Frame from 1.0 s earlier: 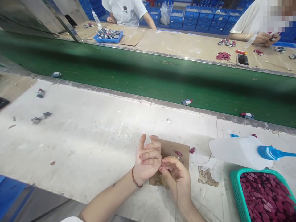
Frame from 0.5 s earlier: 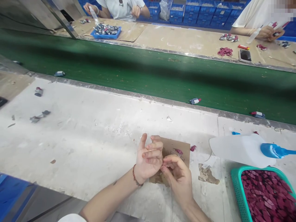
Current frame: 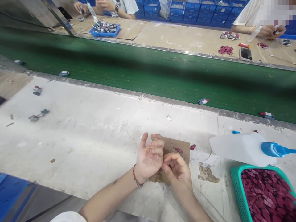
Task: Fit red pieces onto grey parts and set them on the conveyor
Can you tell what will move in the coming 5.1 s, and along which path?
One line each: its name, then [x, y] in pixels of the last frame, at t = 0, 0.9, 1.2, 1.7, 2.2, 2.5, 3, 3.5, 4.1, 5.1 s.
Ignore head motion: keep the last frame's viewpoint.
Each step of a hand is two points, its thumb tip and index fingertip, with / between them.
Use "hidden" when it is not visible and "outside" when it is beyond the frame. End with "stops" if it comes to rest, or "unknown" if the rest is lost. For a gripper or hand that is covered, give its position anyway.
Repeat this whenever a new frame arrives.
left hand: [151, 133]/[150, 136] [155, 136]/[159, 136] [156, 137]/[161, 137] [156, 139]/[161, 140] [156, 140]/[161, 141] [155, 140]/[160, 140] [153, 138]/[158, 139] [153, 140]/[157, 139] [147, 135]/[148, 137] [154, 139]/[155, 143]
right hand: [164, 162]/[164, 163] [169, 160]/[167, 162] [168, 159]/[168, 162] [169, 159]/[168, 165] [170, 160]/[167, 165] [170, 161]/[167, 165] [170, 157]/[168, 162] [171, 162]/[166, 167] [186, 148]/[182, 147] [169, 165]/[166, 163]

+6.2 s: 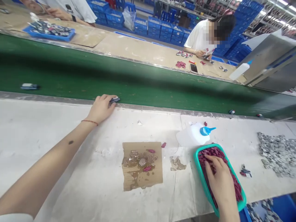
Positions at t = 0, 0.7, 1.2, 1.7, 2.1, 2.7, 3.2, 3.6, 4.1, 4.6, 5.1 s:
grey and white plastic part: [115, 101] [129, 114] [119, 152] [117, 154] [117, 152] [119, 156] [125, 157] [125, 158] [128, 160] [115, 133] [113, 97]
small red piece: hidden hidden hidden [203, 155] [156, 161] [145, 160] [151, 158] [143, 158] [138, 159] [123, 132] [118, 96]
left hand: [115, 103]/[118, 99] [129, 116]/[130, 112] [125, 151]/[129, 145] [126, 154]/[128, 153] [126, 156]/[128, 152] [123, 154]/[125, 153] [128, 160]/[128, 156] [126, 159]/[125, 157] [129, 159]/[127, 158] [120, 133]/[117, 130] [116, 96]/[117, 94]
right hand: [204, 161]/[200, 157] [204, 157]/[200, 157] [202, 157]/[198, 157] [201, 157]/[197, 156] [152, 160]/[152, 162] [140, 160]/[138, 166] [145, 153]/[145, 157] [137, 153]/[137, 157] [134, 158]/[131, 162] [195, 156]/[194, 155] [207, 156]/[206, 157]

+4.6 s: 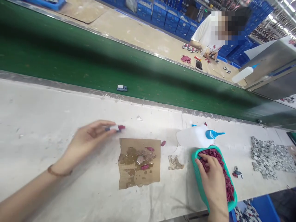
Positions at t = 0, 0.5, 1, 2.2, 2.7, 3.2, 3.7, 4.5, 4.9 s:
grey and white plastic part: [113, 128] [99, 81] [175, 102] stops
grey and white plastic part: [122, 88] [122, 88] [142, 92] [126, 149] [123, 150] [122, 152] [127, 154] [129, 92] [129, 92]
small red piece: [121, 128] [114, 85] hidden [179, 103] stops
small red piece: hidden hidden [167, 165] [126, 155] [108, 155] [104, 156] [128, 160] [132, 91] [132, 91]
left hand: [119, 129]/[116, 125] [115, 86]/[116, 84] [141, 95]/[145, 89] [129, 154]/[126, 148] [127, 152]/[131, 146] [130, 153]/[134, 147] [134, 156]/[134, 149] [121, 87]/[121, 83] [95, 79]/[99, 81]
right hand: [195, 158]/[194, 156] [206, 158]/[204, 158] [172, 160]/[170, 159] [146, 147]/[144, 154] [138, 148]/[135, 150] [134, 152]/[132, 155] [153, 157]/[147, 159] [203, 154]/[202, 155] [182, 153]/[175, 152]

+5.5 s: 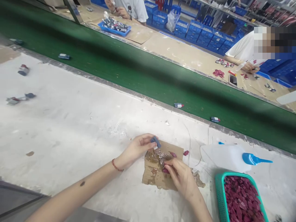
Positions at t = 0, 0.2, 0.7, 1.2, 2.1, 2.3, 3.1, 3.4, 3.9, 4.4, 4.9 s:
grey and white plastic part: [155, 142] [157, 145] [158, 154] [160, 158] [162, 150] [160, 119] [172, 102] stops
grey and white plastic part: [64, 57] [64, 57] [64, 57] [64, 57] [64, 57] [64, 57] [109, 73] [117, 77] [115, 78] [147, 124] [157, 151]
small red piece: [164, 163] [163, 161] [170, 160] [169, 159] [170, 150] [166, 119] [176, 99] stops
small red piece: hidden hidden hidden hidden hidden hidden [223, 183] [188, 172] [164, 164] [164, 160] [169, 161]
left hand: [160, 144]/[159, 141] [160, 151]/[161, 141] [161, 157]/[163, 155] [162, 162]/[165, 160] [160, 152]/[162, 147] [160, 121]/[160, 115] [122, 83]/[117, 74] [119, 79]/[114, 72] [112, 76]/[116, 73] [147, 127]/[147, 119] [158, 153]/[160, 148]
right hand: [167, 164]/[163, 167] [166, 163]/[162, 167] [174, 161]/[170, 161] [170, 160]/[166, 160] [207, 173]/[199, 168] [237, 186]/[231, 182] [224, 187]/[226, 180] [195, 169]/[189, 175] [168, 164]/[165, 170] [168, 160]/[164, 166] [174, 156]/[170, 159]

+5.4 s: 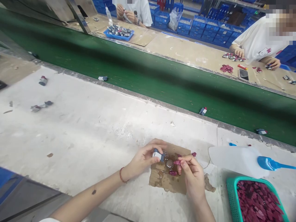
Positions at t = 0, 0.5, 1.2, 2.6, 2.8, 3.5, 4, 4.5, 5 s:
grey and white plastic part: [158, 156] [161, 159] [161, 166] [170, 98] stops
grey and white plastic part: [103, 78] [103, 78] [103, 78] hidden [142, 92] [160, 142] [161, 146] [159, 145] [163, 153]
small red piece: [177, 163] [173, 165] [166, 167] [174, 97] stops
small red piece: hidden hidden hidden hidden [254, 200] [177, 164] [171, 163] [172, 165] [177, 162]
left hand: [161, 158]/[162, 156] [162, 162]/[168, 160] [165, 171]/[169, 167] [147, 95]/[146, 89] [145, 93]/[145, 91] [165, 142]/[164, 146] [165, 150]/[164, 145] [164, 150]/[165, 141] [167, 161]/[168, 151]
right hand: [182, 159]/[177, 161] [176, 162]/[173, 162] [169, 164]/[167, 170] unknown

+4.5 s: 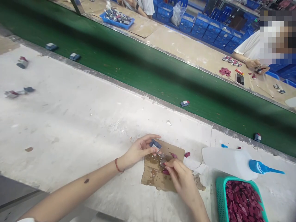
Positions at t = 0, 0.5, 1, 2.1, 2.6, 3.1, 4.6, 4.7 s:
grey and white plastic part: [155, 145] [158, 152] [159, 154] [163, 164] [165, 101] [188, 107] stops
grey and white plastic part: [75, 57] [75, 57] [75, 57] [75, 57] [75, 57] [128, 79] [158, 147] [159, 148]
small red piece: [166, 164] [172, 161] [168, 160] [171, 168] [171, 102] [192, 106] stops
small red piece: hidden hidden hidden hidden hidden [237, 192] [163, 161] [164, 162]
left hand: [159, 149]/[160, 140] [162, 160]/[163, 150] [162, 155]/[162, 157] [160, 161]/[161, 162] [160, 104]/[161, 98] [131, 84]/[128, 77] [160, 151]/[159, 146] [160, 150]/[160, 146]
right hand: [169, 166]/[163, 169] [174, 163]/[172, 163] [171, 163]/[169, 163] [184, 177]/[177, 173] [239, 191]/[233, 195] [231, 195]/[228, 183] [166, 164]/[159, 165] [166, 164]/[159, 165]

